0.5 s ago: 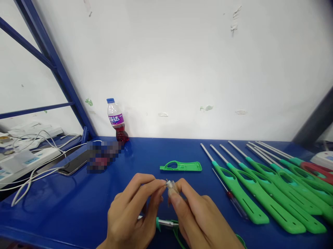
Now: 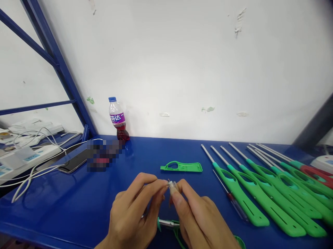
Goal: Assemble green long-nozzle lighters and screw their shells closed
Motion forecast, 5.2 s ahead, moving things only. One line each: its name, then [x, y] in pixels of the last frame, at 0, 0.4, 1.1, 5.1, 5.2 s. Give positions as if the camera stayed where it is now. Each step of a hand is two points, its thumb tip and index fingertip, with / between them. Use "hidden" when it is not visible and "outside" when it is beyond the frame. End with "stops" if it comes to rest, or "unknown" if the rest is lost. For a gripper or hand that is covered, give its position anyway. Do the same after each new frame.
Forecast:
clear lighter fuel tank: [180, 189] [184, 189] [185, 191] [185, 203] [194, 200]
small white plastic valve lever: [169, 183] [172, 185] [164, 182] [176, 197] [184, 193]
left hand: [157, 186]/[167, 186] [164, 187]/[176, 187] [161, 184]/[173, 177] [159, 193]/[162, 215] [171, 195]/[180, 193]

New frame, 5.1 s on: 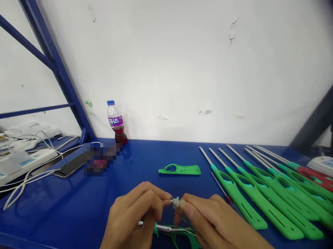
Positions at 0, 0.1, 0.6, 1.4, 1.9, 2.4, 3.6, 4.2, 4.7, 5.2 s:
clear lighter fuel tank: [181, 206] [190, 203] [236, 232] [214, 223] [210, 219] [211, 221] [209, 227] [210, 223] [216, 218] [215, 219]
small white plastic valve lever: [173, 201] [180, 197] [218, 230] [204, 222] [197, 215] [199, 219] [200, 224] [200, 222] [199, 218] [198, 219]
left hand: [156, 196]/[158, 219] [167, 198]/[176, 197] [191, 223]/[203, 227] [187, 214]/[197, 217] [189, 214]/[199, 217] [189, 216]/[200, 219] [190, 223]/[202, 231] [188, 219]/[200, 226] stops
right hand: [180, 201]/[175, 225] [190, 199]/[186, 222] [229, 234]/[232, 240] [213, 219]/[212, 231] [212, 217]/[226, 248] [212, 215]/[230, 248] [212, 226]/outside [209, 218]/[223, 247] [211, 224]/[210, 228] unknown

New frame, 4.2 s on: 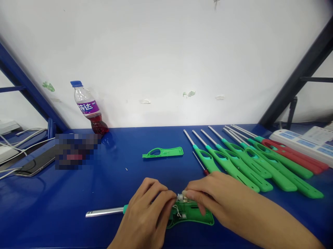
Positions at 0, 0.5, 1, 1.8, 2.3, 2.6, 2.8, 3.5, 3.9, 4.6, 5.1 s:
clear lighter fuel tank: [187, 196] [193, 191] [192, 192] [190, 195] [198, 197] [200, 202] [201, 203] [201, 208] stops
small white plastic valve lever: [179, 197] [179, 194] [177, 195] [174, 197] [184, 200] [186, 204] [187, 204] [187, 208] stops
left hand: [168, 197]/[178, 201] [168, 195]/[176, 199] [167, 196]/[176, 201] [165, 195]/[176, 202] [167, 200]/[180, 197] [178, 214]/[183, 198] [180, 215]/[182, 196] [179, 212]/[183, 206] [180, 213]/[185, 207] [181, 214]/[187, 219] [180, 215]/[190, 208]
right hand: [187, 193]/[198, 213] [189, 196]/[187, 201] unknown

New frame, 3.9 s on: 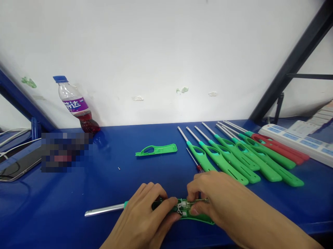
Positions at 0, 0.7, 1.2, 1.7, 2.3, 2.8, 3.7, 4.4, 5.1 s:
green long-nozzle lighter body: [166, 209] [167, 208] [167, 208] [165, 210] [165, 210] [158, 196] stops
green lighter shell cover: [157, 150] [157, 150] [157, 150] [157, 150] [157, 150] [157, 150] [170, 186] [172, 189] [171, 193]
clear lighter fuel tank: [194, 205] [194, 204] [195, 205] [195, 205] [193, 205] [184, 190] hidden hidden hidden
small white plastic valve lever: [181, 204] [182, 204] [182, 205] [181, 204] [182, 204] [172, 191] hidden hidden hidden
left hand: [173, 209]/[178, 203] [173, 210]/[180, 215] [173, 211]/[182, 204] [143, 198]/[148, 192] [139, 200]/[143, 214] [132, 190]/[138, 200] [133, 195]/[148, 179] [133, 188]/[149, 187] [138, 195]/[152, 191]
right hand: [197, 208]/[193, 210] [192, 203]/[192, 207] [194, 211]/[189, 204] [198, 225]/[185, 202] [202, 213]/[189, 208] [181, 190]/[173, 185] [192, 186]/[162, 170] [178, 196]/[167, 184] [178, 199]/[167, 189]

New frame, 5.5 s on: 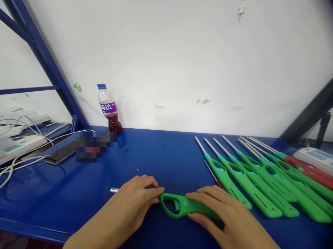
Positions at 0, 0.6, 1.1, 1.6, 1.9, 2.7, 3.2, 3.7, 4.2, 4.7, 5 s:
green long-nozzle lighter body: [174, 206] [172, 205] [172, 205] [170, 203] [173, 205] [186, 215] [183, 220] [171, 207] [176, 207] [166, 199] [166, 200]
green lighter shell cover: [187, 205] [185, 205] [184, 205] [183, 204] [186, 206] [200, 220] [198, 225] [183, 211] hidden hidden hidden
left hand: [155, 196]/[169, 196] [151, 195]/[165, 196] [153, 193]/[164, 201] [137, 189]/[143, 182] [147, 192]/[153, 198] [162, 196]/[168, 211] [163, 206]/[169, 214] [160, 216]/[169, 197] [166, 198]/[176, 193] [148, 175]/[154, 173] [136, 167]/[140, 166]
right hand: [192, 211]/[183, 199] [191, 212]/[182, 199] [190, 213]/[183, 205] [187, 211]/[180, 198] [189, 213]/[181, 197] [195, 230]/[185, 203] [191, 238]/[182, 205] [198, 216]/[192, 206] [198, 217]/[192, 200] [200, 201]/[193, 192] [214, 191]/[206, 182]

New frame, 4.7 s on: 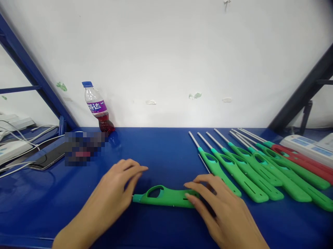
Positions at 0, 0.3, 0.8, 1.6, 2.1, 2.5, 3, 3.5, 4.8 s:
green long-nozzle lighter body: [160, 196] [160, 196] [160, 196] [164, 197] [164, 195] [166, 201] [166, 201] [163, 200] [156, 205]
screwdriver with red and clear handle: [209, 172] [209, 174] [198, 185] [204, 179] [221, 183] [212, 186] [208, 185] [214, 184] [202, 208]
left hand: [140, 174]/[148, 171] [129, 166]/[133, 165] [129, 165]/[129, 173] [160, 205]/[185, 199] [162, 201]/[186, 201] [166, 206]/[189, 210] [166, 205]/[190, 208] [152, 202]/[177, 198] [161, 182]/[167, 182]
right hand: [193, 194]/[186, 186] [206, 183]/[199, 176] [204, 188]/[190, 185] [208, 183]/[199, 169] [211, 183]/[211, 181] [202, 188]/[203, 191] [198, 187]/[200, 193] [202, 187]/[204, 191] [192, 204]/[202, 215]

